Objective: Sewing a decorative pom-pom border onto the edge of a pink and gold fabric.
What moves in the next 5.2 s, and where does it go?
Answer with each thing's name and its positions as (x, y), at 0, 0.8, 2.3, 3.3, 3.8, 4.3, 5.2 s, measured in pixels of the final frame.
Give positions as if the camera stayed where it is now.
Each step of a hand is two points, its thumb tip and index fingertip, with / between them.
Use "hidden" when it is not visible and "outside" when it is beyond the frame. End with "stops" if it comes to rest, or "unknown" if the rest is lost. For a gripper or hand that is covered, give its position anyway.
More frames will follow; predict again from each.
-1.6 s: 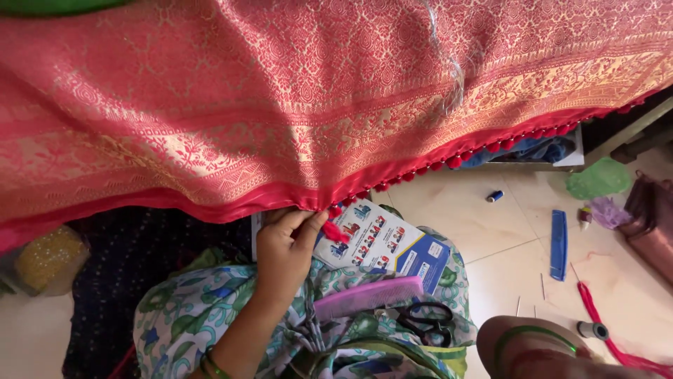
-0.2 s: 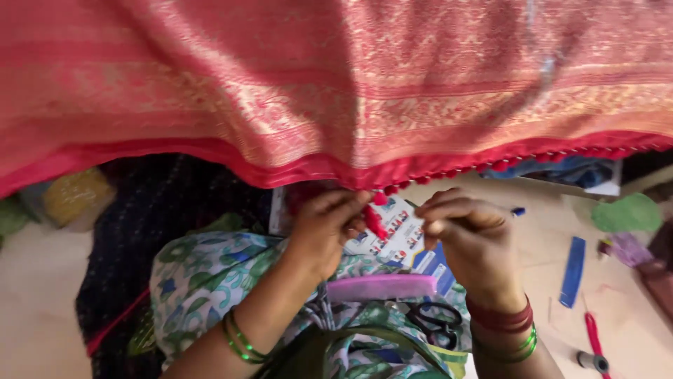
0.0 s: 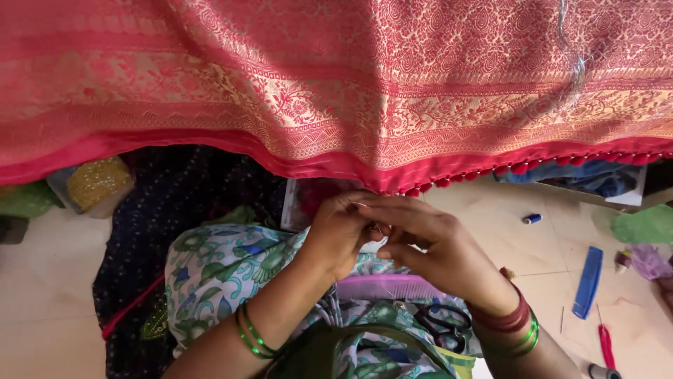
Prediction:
pink and gold fabric: (373, 89) (359, 87) (359, 72) (372, 73) (375, 77) (390, 75) (398, 77)
red thread bundle: (383, 227) (369, 196) hidden (349, 225) (350, 231) (358, 220) (372, 199)
left hand: (379, 211)/(387, 207) (364, 189)/(372, 191) (358, 203)/(363, 199) (365, 195)/(365, 190) (358, 194)/(353, 191) (364, 200)/(369, 190) (376, 203)/(365, 205)
right hand: (387, 254)/(365, 210) (406, 262)/(397, 218) (361, 199)/(343, 191) (407, 224)/(394, 214) (357, 184)/(348, 170) (363, 181)/(354, 175) (383, 191)/(378, 193)

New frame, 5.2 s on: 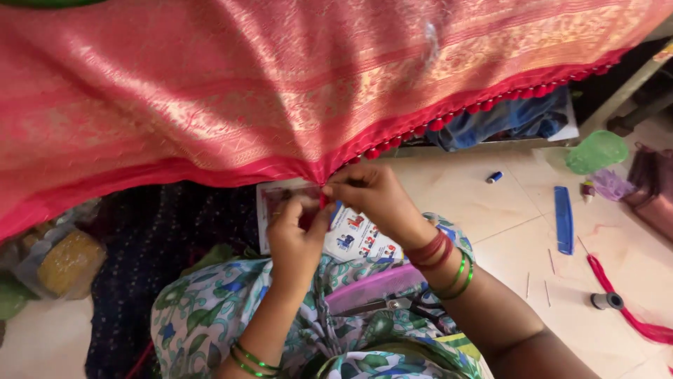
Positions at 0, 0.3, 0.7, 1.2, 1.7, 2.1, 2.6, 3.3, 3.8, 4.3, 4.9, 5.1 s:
pink and gold fabric: (316, 84) (296, 95) (295, 97) (292, 96) (296, 90) (296, 93) (302, 90) (297, 96) (301, 101) (292, 99) (289, 97) (304, 91)
sewing needle: hidden hidden (309, 190) hidden hidden hidden hidden hidden hidden hidden (329, 190) hidden
left hand: (329, 203)/(320, 207) (315, 191)/(315, 194) (291, 190)/(288, 197) (303, 182)/(301, 183) (322, 196)/(316, 196) (328, 204)/(326, 199) (329, 208)/(328, 206) (322, 207)/(323, 206) (346, 217)/(340, 211) (314, 199)/(324, 174) (316, 191)/(310, 194) (318, 191)/(310, 195)
right hand: (331, 189)/(328, 192) (336, 190)/(335, 192) (334, 189)/(335, 191) (330, 190)/(333, 189) (330, 191)/(333, 188) (339, 195)/(338, 191) (342, 199)/(329, 186) (337, 204)/(331, 193) (351, 189)/(353, 184) (348, 198)/(346, 190) (354, 194)/(341, 185) (365, 198)/(340, 193)

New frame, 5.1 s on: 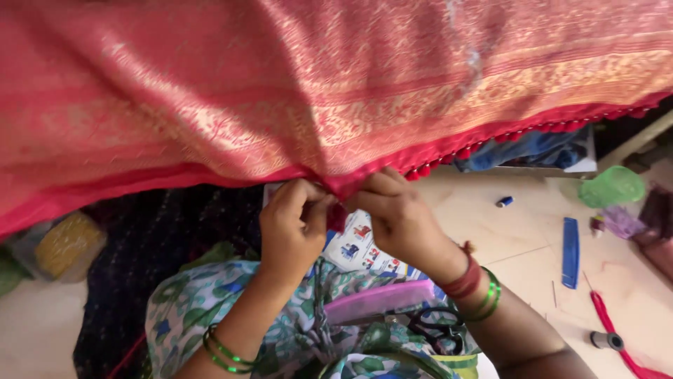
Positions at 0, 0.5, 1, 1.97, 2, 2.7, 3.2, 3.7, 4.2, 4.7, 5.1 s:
pink and gold fabric: (321, 89) (317, 87) (324, 92) (308, 101) (307, 102) (303, 107) (305, 95) (335, 84) (324, 72) (324, 82) (322, 79)
black-handled scissors: (408, 321) (408, 321) (408, 321) (408, 321) (408, 321) (408, 321) (408, 321) (411, 327) (404, 318) (458, 334) (491, 245)
red thread bundle: (336, 216) (340, 221) (344, 226) (337, 226) (336, 227) (340, 223) (336, 196) (340, 203) (329, 188) (329, 207) (330, 212)
left hand: (328, 194)/(319, 198) (342, 208)/(341, 204) (328, 204)/(329, 203) (342, 214)/(337, 209) (342, 215)/(338, 210) (320, 195)/(318, 199) (340, 212)/(337, 208) (338, 198)/(331, 197) (333, 196)/(326, 196) (331, 192)/(322, 192) (321, 189)/(317, 190)
right hand: (376, 205)/(351, 198) (368, 214)/(357, 205) (347, 207)/(339, 191) (370, 201)/(368, 193) (379, 197)/(377, 189) (368, 196)/(372, 193) (360, 219)/(354, 215) (450, 352)/(440, 335) (456, 340)/(437, 320) (493, 356)/(474, 341) (525, 268)/(508, 251)

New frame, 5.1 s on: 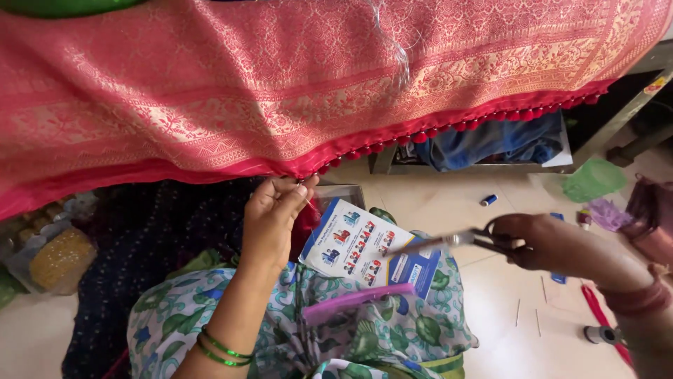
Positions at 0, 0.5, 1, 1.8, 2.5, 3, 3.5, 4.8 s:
pink and gold fabric: (294, 84) (257, 97) (251, 105) (262, 93) (263, 96) (301, 79) (301, 79) (307, 97)
black-handled scissors: (468, 239) (384, 245) (372, 237) (388, 197) (354, 184) (362, 188) (409, 259) (412, 249)
red thread bundle: (309, 211) (296, 197) (294, 199) (299, 200) (300, 206) (307, 208) hidden hidden
left hand: (300, 189)/(296, 189) (280, 200)/(277, 202) (282, 205)/(277, 212) (297, 177)/(304, 177) (297, 194)/(306, 193) (300, 194)/(303, 193) (274, 207)/(283, 207) (300, 230)/(295, 212)
right hand: (504, 261)/(487, 245) (418, 282)/(422, 275) (417, 268)/(415, 269) (422, 239)/(433, 203) (392, 224)/(393, 182) (396, 221)/(409, 201) (441, 291)/(445, 271) (320, 201)/(308, 183)

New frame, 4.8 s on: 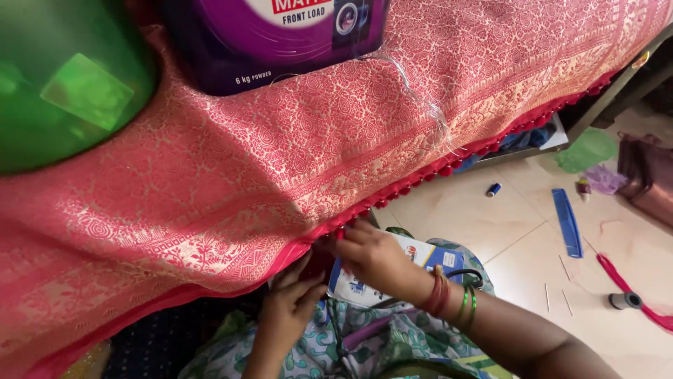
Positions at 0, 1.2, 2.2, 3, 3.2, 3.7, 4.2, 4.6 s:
pink and gold fabric: (310, 158) (301, 165) (294, 188) (288, 195) (286, 195) (285, 169) (314, 174) (303, 174)
red thread bundle: hidden (341, 252) (366, 293) (360, 293) (345, 301) (335, 290) (340, 294) (343, 285)
left hand: (325, 289)/(315, 269) (335, 234)/(348, 227) (330, 285)/(331, 276) (329, 294)/(333, 285) (332, 291)/(336, 286) (328, 273)/(338, 276) (327, 262)/(339, 273) (327, 260)/(339, 250)
right hand: (343, 259)/(327, 244) (373, 292)/(369, 284) (358, 276)/(350, 280) (358, 275)/(351, 283) (346, 282)/(345, 281) (363, 285)/(372, 277) (357, 281)/(350, 279) (369, 230)/(375, 231)

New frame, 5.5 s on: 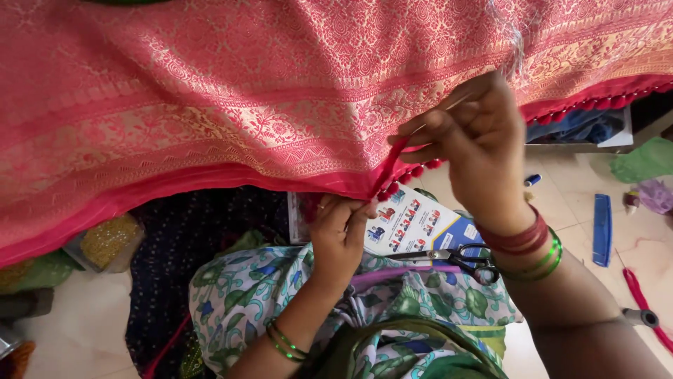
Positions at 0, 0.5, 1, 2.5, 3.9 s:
pink and gold fabric: (352, 97) (357, 85) (372, 89) (361, 75) (348, 82)
red thread bundle: (389, 168) (390, 163) (407, 168) (356, 198) (352, 198)
sewing needle: (436, 116) (444, 113) (465, 119) (360, 246) hidden
left hand: (371, 206)/(371, 209) (380, 193)/(369, 172) (372, 191)/(381, 183) (355, 195)/(366, 199) (357, 170)/(354, 161)
right hand: (434, 114)/(448, 103) (426, 126)/(435, 114) (448, 133)/(456, 121) unknown

